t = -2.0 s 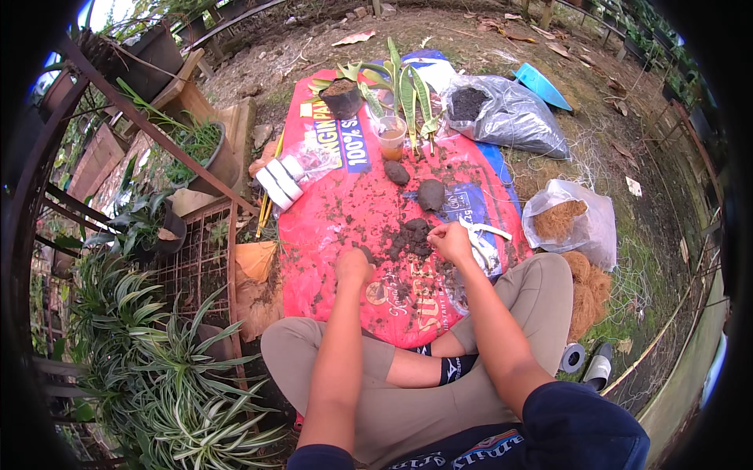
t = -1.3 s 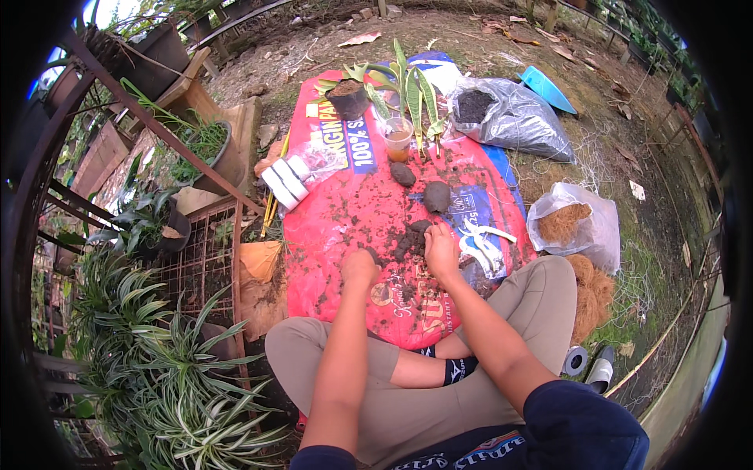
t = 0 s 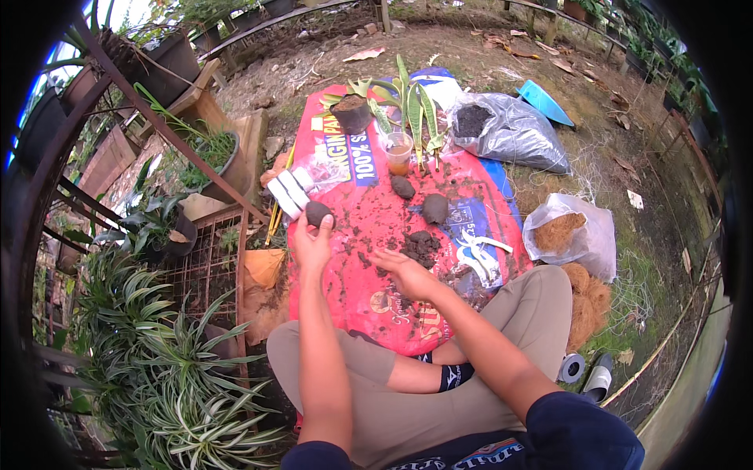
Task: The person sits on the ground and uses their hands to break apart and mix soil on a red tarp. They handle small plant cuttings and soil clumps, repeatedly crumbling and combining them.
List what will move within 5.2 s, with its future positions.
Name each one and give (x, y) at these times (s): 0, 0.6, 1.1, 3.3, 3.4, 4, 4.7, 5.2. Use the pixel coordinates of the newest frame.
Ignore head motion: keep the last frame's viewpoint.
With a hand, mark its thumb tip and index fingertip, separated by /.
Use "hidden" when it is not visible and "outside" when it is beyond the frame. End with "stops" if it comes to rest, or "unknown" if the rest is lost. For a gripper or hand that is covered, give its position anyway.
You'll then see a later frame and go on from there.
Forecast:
dark soil clump: (319, 215) (304, 227) (278, 254) (400, 257) (401, 256) (398, 252) (391, 251) (396, 246)
left hand: (329, 216)/(315, 207) (293, 220)/(304, 220) (244, 249)/(269, 245) (384, 241)/(400, 237) (383, 240)/(401, 237) (379, 235)/(393, 233) (390, 241)/(388, 232) (394, 239)/(387, 226)
right hand: (389, 269)/(374, 259) (408, 270)/(399, 251) (381, 272)/(390, 242) (407, 267)/(408, 257) (409, 265)/(411, 259) (420, 246)/(417, 247) (408, 262)/(408, 243) (433, 244)/(437, 236)

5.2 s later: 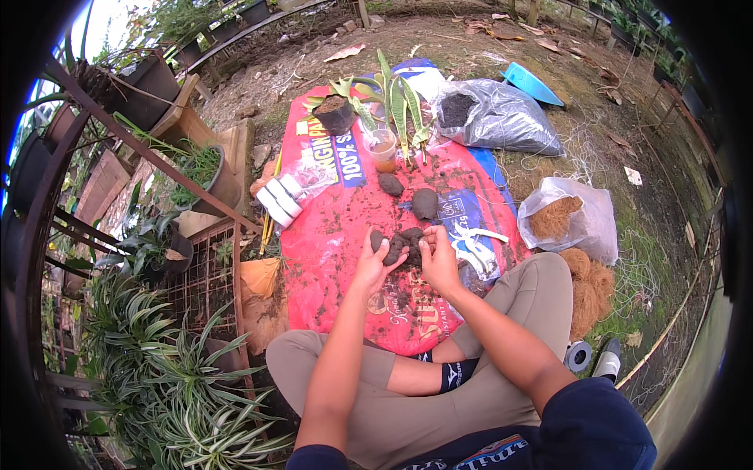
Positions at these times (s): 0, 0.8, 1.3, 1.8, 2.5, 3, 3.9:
dark soil clump: (386, 247) (365, 245) (360, 235) (351, 239) (366, 244) (372, 245) (395, 222)
left hand: (384, 240)/(376, 227) (359, 233)/(359, 223) (367, 229)/(355, 217) (340, 225)/(346, 220) (360, 230)/(363, 226) (377, 239)/(374, 228) (402, 220)/(392, 205)
right hand: (423, 242)/(426, 233) (421, 243)/(424, 235) (407, 272)/(406, 265) (402, 262)/(404, 258) (402, 275)/(401, 273) (416, 232)/(417, 232) (415, 226)/(414, 228)

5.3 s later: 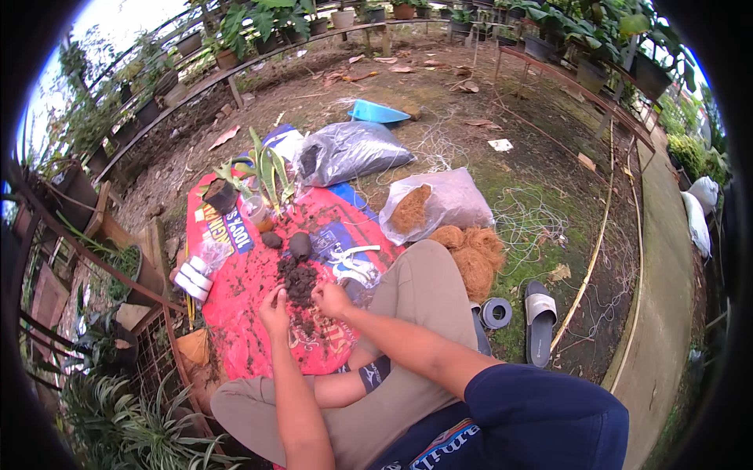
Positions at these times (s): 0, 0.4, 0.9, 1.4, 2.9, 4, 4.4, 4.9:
left hand: (280, 290)/(280, 287) (253, 311)/(249, 310) (302, 323)/(295, 323) (295, 311)/(295, 312) (250, 328)/(248, 327) (292, 295)/(288, 291) (285, 300)/(281, 298) (292, 299)/(285, 293)
right hand: (311, 296)/(313, 296) (309, 289)/(311, 290) (302, 297)/(305, 297) (296, 298)/(298, 299) (307, 288)/(301, 270) (307, 298)/(303, 284) (301, 297)/(297, 284) (301, 300)/(299, 293)

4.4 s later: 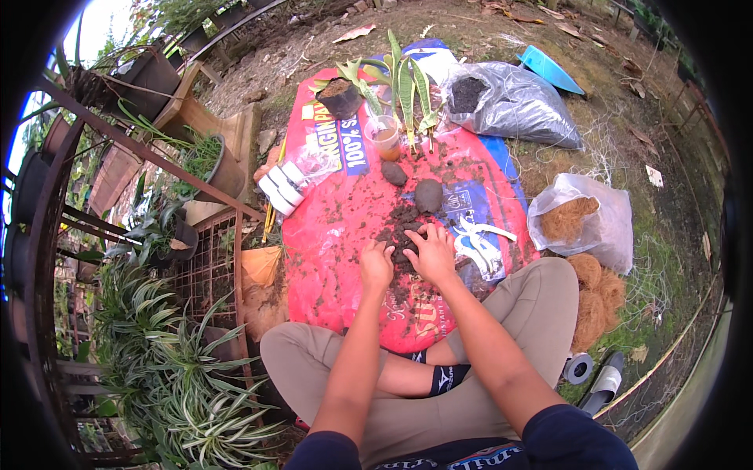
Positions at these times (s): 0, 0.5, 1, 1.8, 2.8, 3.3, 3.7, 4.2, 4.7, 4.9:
left hand: (391, 247)/(386, 242) (399, 249)/(393, 238) (403, 248)/(404, 239) (399, 250)/(391, 244) (399, 257)/(398, 246) (400, 260)/(393, 244) (414, 266)/(416, 243) (413, 263)/(416, 250) (411, 257)/(408, 247) (408, 252)/(403, 245)
right hand: (410, 253)/(413, 237) (410, 255)/(410, 247) (409, 248)/(414, 246) (413, 250)/(417, 236) (413, 246)/(423, 241) (410, 262)/(415, 245) (417, 260)/(421, 247) (417, 264)/(421, 255) stops

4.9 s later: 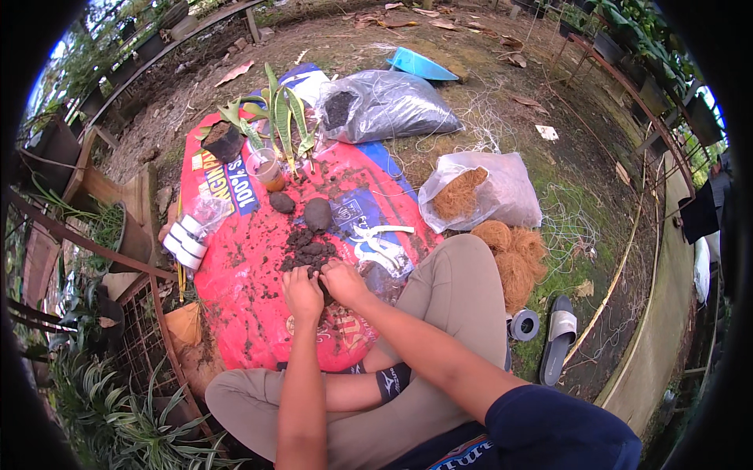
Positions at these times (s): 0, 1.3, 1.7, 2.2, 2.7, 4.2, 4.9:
pile of crumbled dark soil: (309, 255) (310, 275) (311, 275) (312, 275) (311, 281) (309, 271) (309, 273)
left hand: (314, 274)/(308, 268) (310, 259)/(307, 250) (305, 255)/(304, 248) (311, 255)/(309, 248) (313, 256)/(307, 251) (308, 258)/(307, 253) (300, 256)/(301, 254)
right hand: (322, 277)/(326, 275) (316, 266)/(314, 253) (315, 256)/(317, 250) (315, 260)/(312, 248) (316, 263)/(318, 256) (313, 261)/(312, 250) (308, 261)/(307, 253)

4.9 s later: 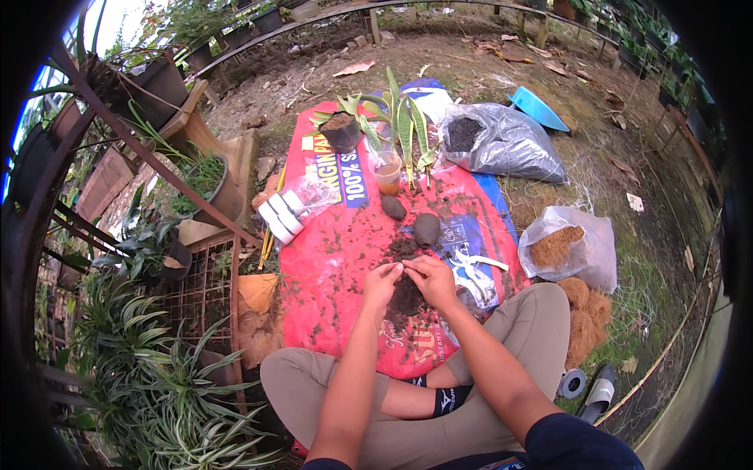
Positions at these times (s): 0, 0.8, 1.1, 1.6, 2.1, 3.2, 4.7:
small oval soil ball: (393, 207) (393, 207) (393, 207) (395, 211) (392, 245) (355, 268) (318, 277)
left hand: (398, 263)/(398, 262) (381, 269)/(372, 256) (387, 257)/(380, 243) (384, 212)/(392, 202) (396, 256)/(379, 248) (362, 266)/(356, 256) (315, 266)/(330, 264)
right hand: (407, 270)/(408, 262) (425, 263)/(429, 257) (422, 263)/(425, 259) (420, 262)/(422, 260) (404, 253)/(405, 243) (416, 249)/(418, 243) (411, 271)/(415, 266)

